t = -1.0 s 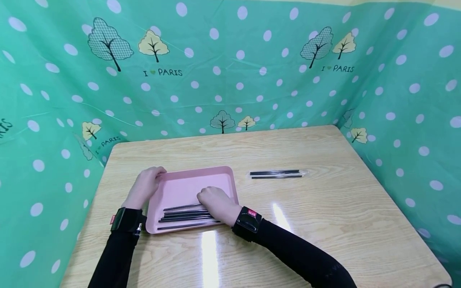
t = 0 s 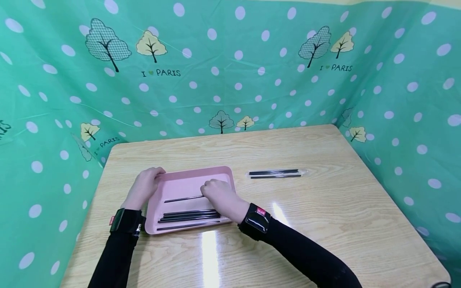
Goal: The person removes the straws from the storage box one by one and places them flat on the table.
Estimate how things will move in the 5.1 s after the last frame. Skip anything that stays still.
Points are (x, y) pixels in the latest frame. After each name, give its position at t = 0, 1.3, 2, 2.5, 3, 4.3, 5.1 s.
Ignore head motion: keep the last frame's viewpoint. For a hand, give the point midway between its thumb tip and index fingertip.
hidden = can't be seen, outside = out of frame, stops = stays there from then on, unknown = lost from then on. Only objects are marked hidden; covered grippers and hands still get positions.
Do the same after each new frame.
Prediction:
black wrapped straw: (193, 198) (260, 181) (278, 178) stops
right hand: (209, 196) (271, 182) (290, 179) (288, 181) (288, 180) (284, 179) (246, 178)

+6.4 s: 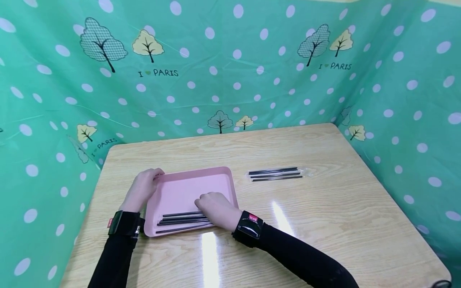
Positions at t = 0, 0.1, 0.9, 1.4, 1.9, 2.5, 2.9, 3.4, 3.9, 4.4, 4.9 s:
black wrapped straw: (192, 213) (192, 213) (192, 209) (194, 198) (206, 191) (247, 177) (269, 174) (276, 177) (275, 180) stops
right hand: (203, 209) (203, 209) (204, 208) (208, 196) (220, 191) (259, 180) (281, 178) (289, 178) stops

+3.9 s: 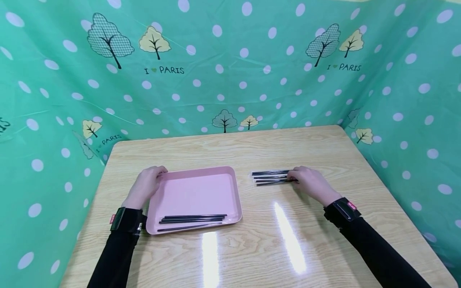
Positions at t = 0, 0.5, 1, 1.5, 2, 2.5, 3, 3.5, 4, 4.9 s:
black wrapped straw: (194, 216) (194, 216) (194, 216) (194, 216) (194, 216) (194, 216) (194, 216) (193, 215) (193, 214) (193, 206)
right hand: (293, 184) (294, 184) (291, 182) (270, 183) (233, 190) (204, 206) (200, 217) (198, 216) (198, 214) (203, 204)

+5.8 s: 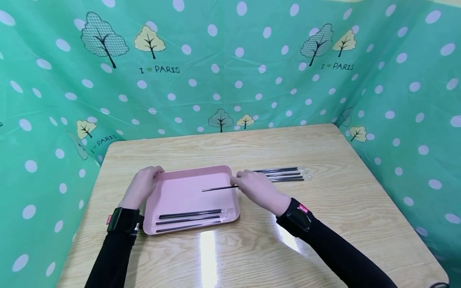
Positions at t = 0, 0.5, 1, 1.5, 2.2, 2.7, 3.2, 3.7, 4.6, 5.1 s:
black wrapped straw: (230, 187) (254, 180) (275, 182) stops
right hand: (236, 188) (261, 182) (281, 183) (284, 183) (283, 184) (282, 182) (264, 182) (231, 188) (199, 210) (199, 213)

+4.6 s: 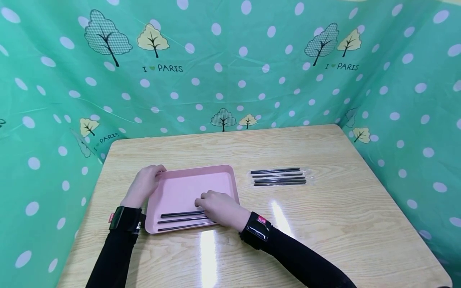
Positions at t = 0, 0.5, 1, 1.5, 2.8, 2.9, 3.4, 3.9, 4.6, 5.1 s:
black wrapped straw: (192, 212) (191, 213) (190, 212) (189, 212) (223, 190) (230, 187) (263, 178) (279, 180) (280, 186) (280, 186)
right hand: (201, 210) (201, 213) (201, 212) (203, 210) (236, 189) (243, 188) (277, 181) (292, 181) (293, 186) (291, 186)

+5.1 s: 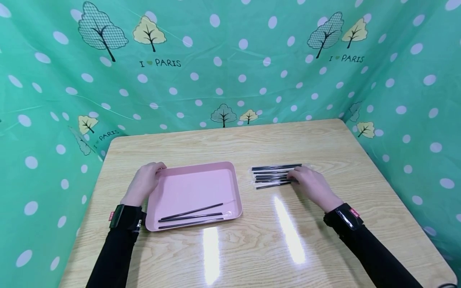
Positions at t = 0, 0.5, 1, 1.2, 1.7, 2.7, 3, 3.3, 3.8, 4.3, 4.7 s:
black wrapped straw: (192, 211) (192, 211) (192, 211) (192, 211) (192, 211) (192, 211) (192, 212) (192, 211) (189, 205) (199, 197) (220, 191)
right hand: (293, 183) (285, 183) (263, 182) (249, 184) (221, 191) (205, 209) (204, 210) (204, 210) (204, 202) (215, 195) (235, 189)

